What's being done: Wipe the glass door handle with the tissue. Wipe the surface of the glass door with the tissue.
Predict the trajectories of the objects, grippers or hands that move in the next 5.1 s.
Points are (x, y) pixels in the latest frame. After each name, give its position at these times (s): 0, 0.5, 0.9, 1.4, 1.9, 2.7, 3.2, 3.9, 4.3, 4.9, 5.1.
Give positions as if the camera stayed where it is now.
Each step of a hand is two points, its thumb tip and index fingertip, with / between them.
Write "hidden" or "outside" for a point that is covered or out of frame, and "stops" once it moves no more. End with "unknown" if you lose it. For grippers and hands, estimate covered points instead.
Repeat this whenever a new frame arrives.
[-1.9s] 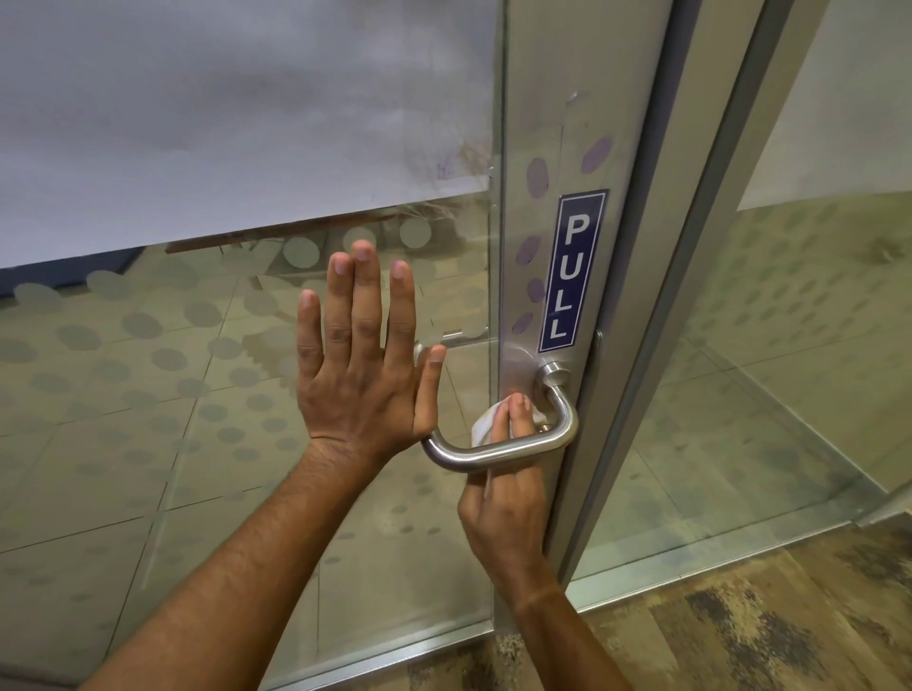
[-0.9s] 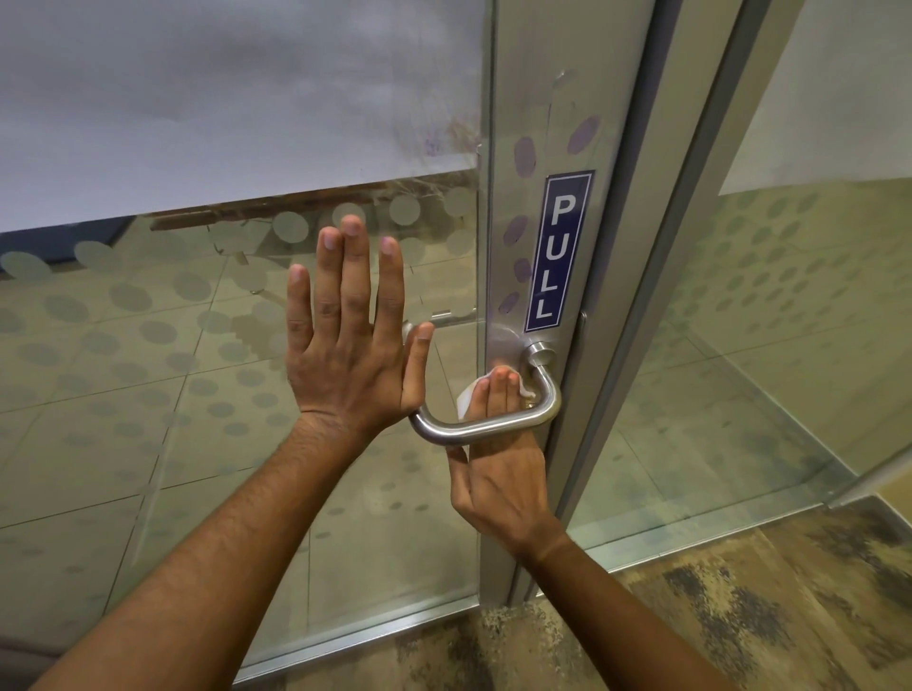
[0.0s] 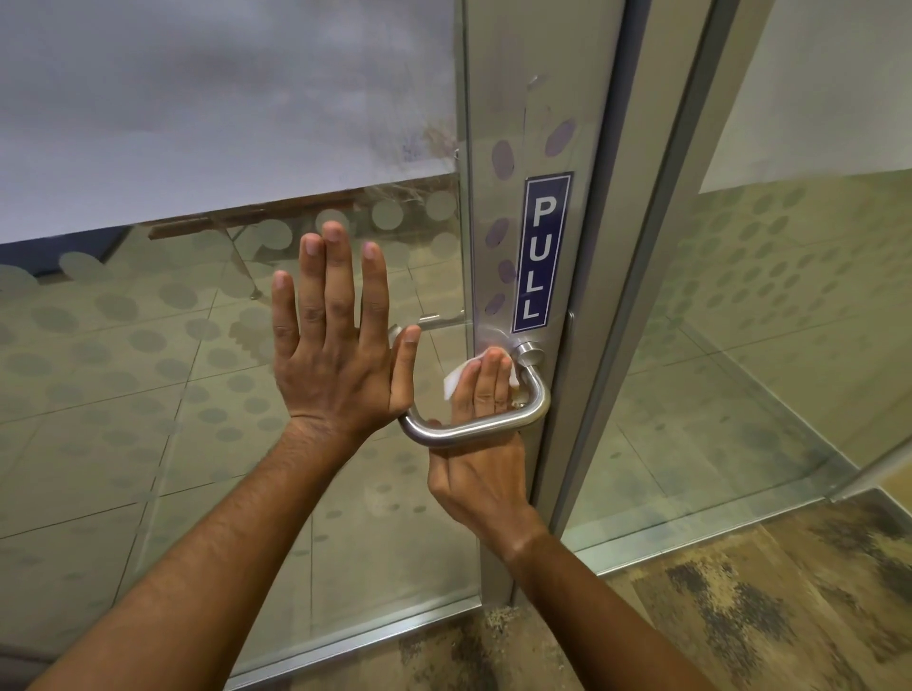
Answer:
crumpled white tissue: (473, 375) (480, 408) (485, 407) (535, 415) (543, 363) (506, 387) (554, 366) (579, 199) (555, 168) (551, 154) (551, 151)
left hand: (404, 307)/(348, 229) (405, 310)/(348, 231) (404, 310)/(348, 232) (405, 313)/(349, 235) (406, 313)/(356, 233) (404, 312)/(350, 231) (403, 314)/(349, 229) (410, 278)/(338, 157) (383, 241)/(295, 101) (389, 241)/(300, 105) (392, 239)/(302, 102)
right hand: (437, 428)/(480, 358) (446, 450)/(488, 390) (438, 431)/(497, 387) (541, 414)/(555, 388) (542, 363)/(550, 340) (506, 389)/(504, 377) (551, 364)/(562, 352) (593, 186)/(606, 154) (574, 156)/(582, 138) (527, 194)/(553, 121) (504, 217)/(557, 116)

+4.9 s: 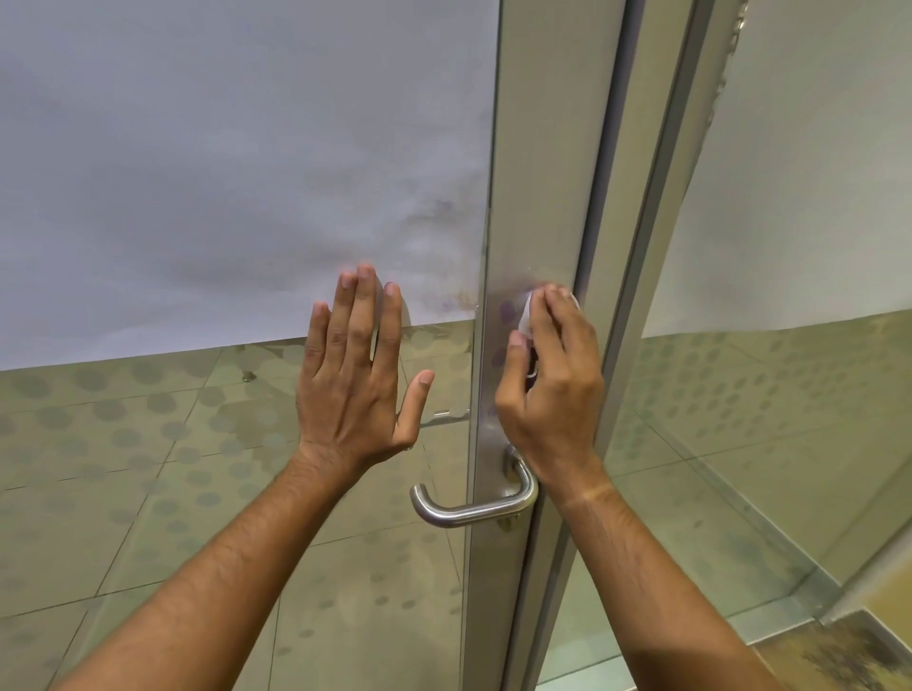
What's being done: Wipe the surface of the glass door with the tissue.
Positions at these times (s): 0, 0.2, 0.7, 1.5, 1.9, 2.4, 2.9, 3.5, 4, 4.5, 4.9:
crumpled white tissue: (539, 312) (538, 309) (534, 306) (530, 300) (529, 294) (526, 317) (529, 339) (535, 333) (529, 314) (521, 314) (510, 358)
right hand: (522, 336)/(540, 292) (506, 349)/(542, 289) (485, 346)/(545, 287) (485, 334)/(549, 278) (481, 332)/(547, 276) (484, 350)/(544, 291) (493, 378)/(542, 319) (492, 385)/(539, 324) (498, 359)/(537, 297) (502, 362)/(530, 297) (494, 402)/(521, 339)

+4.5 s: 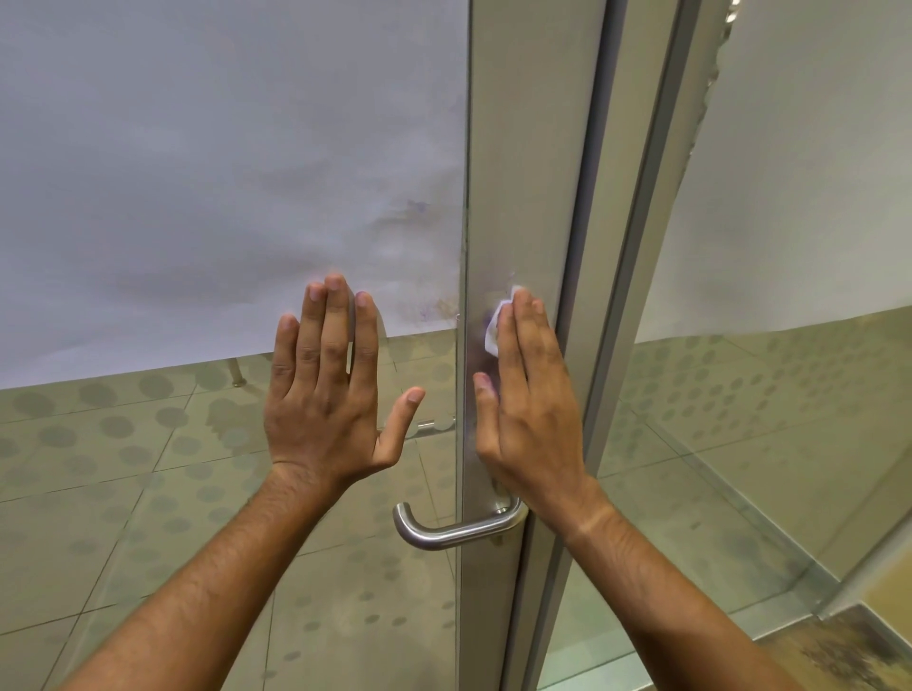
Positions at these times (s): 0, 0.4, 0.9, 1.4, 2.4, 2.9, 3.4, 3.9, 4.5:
crumpled white tissue: (506, 322) (496, 368) (494, 359) (490, 349) (495, 326) (493, 317) (504, 313) (508, 326) (489, 374)
right hand: (487, 373)/(515, 303) (480, 415)/(507, 348) (470, 406)/(506, 338) (482, 395)/(498, 326) (530, 354)/(504, 319) (471, 370)/(493, 306) (484, 365)/(499, 299) (490, 390)/(499, 319) (464, 451)/(479, 372)

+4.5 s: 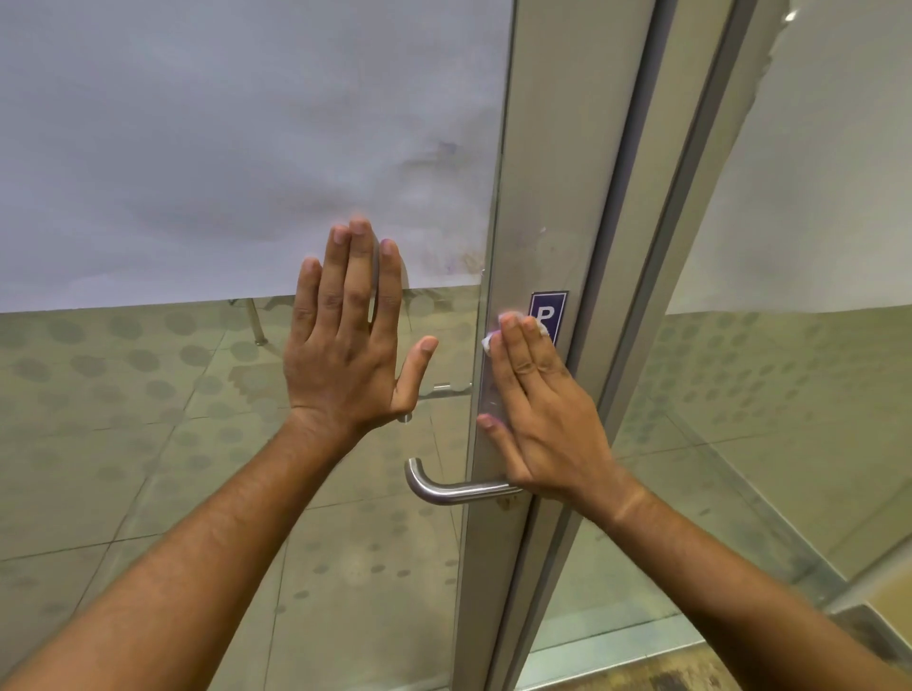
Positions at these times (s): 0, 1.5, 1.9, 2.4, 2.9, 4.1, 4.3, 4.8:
crumpled white tissue: (510, 336) (509, 382) (516, 368) (509, 358) (520, 306) (513, 324) (511, 355) (509, 322)
right hand: (479, 411)/(500, 333) (503, 443)/(494, 378) (494, 428)/(500, 360) (483, 424)/(498, 353) (476, 374)/(506, 302) (471, 391)/(508, 316) (473, 416)/(503, 341) (473, 387)/(502, 313)

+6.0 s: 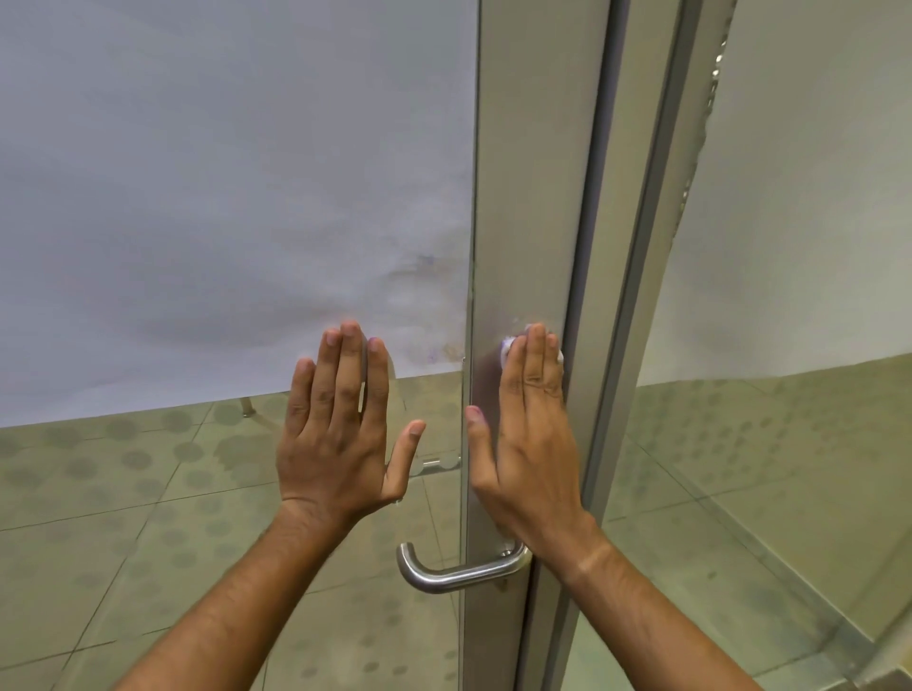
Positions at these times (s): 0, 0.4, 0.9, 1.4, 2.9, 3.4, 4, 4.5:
crumpled white tissue: (527, 349) (533, 337) (512, 361) (528, 362) (498, 445) (509, 468) (512, 408) (492, 433)
right hand: (476, 405)/(521, 336) (482, 394)/(526, 326) (465, 421)/(506, 351) (467, 415)/(523, 353) (517, 448)/(506, 433) (511, 526)/(501, 465) (488, 465)/(503, 398) (517, 478)/(487, 435)

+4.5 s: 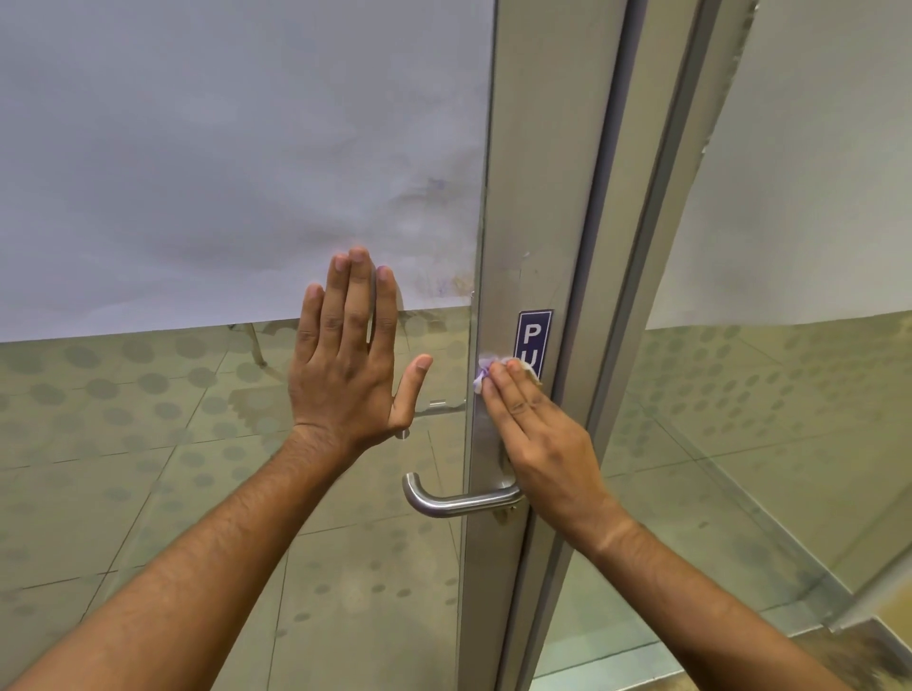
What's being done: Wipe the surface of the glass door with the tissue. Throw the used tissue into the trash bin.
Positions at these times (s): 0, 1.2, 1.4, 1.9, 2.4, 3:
crumpled white tissue: (497, 372) (112, 510) outside outside outside outside
left hand: (421, 341)/(371, 256) (65, 635)/outside outside outside outside outside
right hand: (520, 415)/(493, 373) (182, 551)/(97, 515) outside outside outside outside

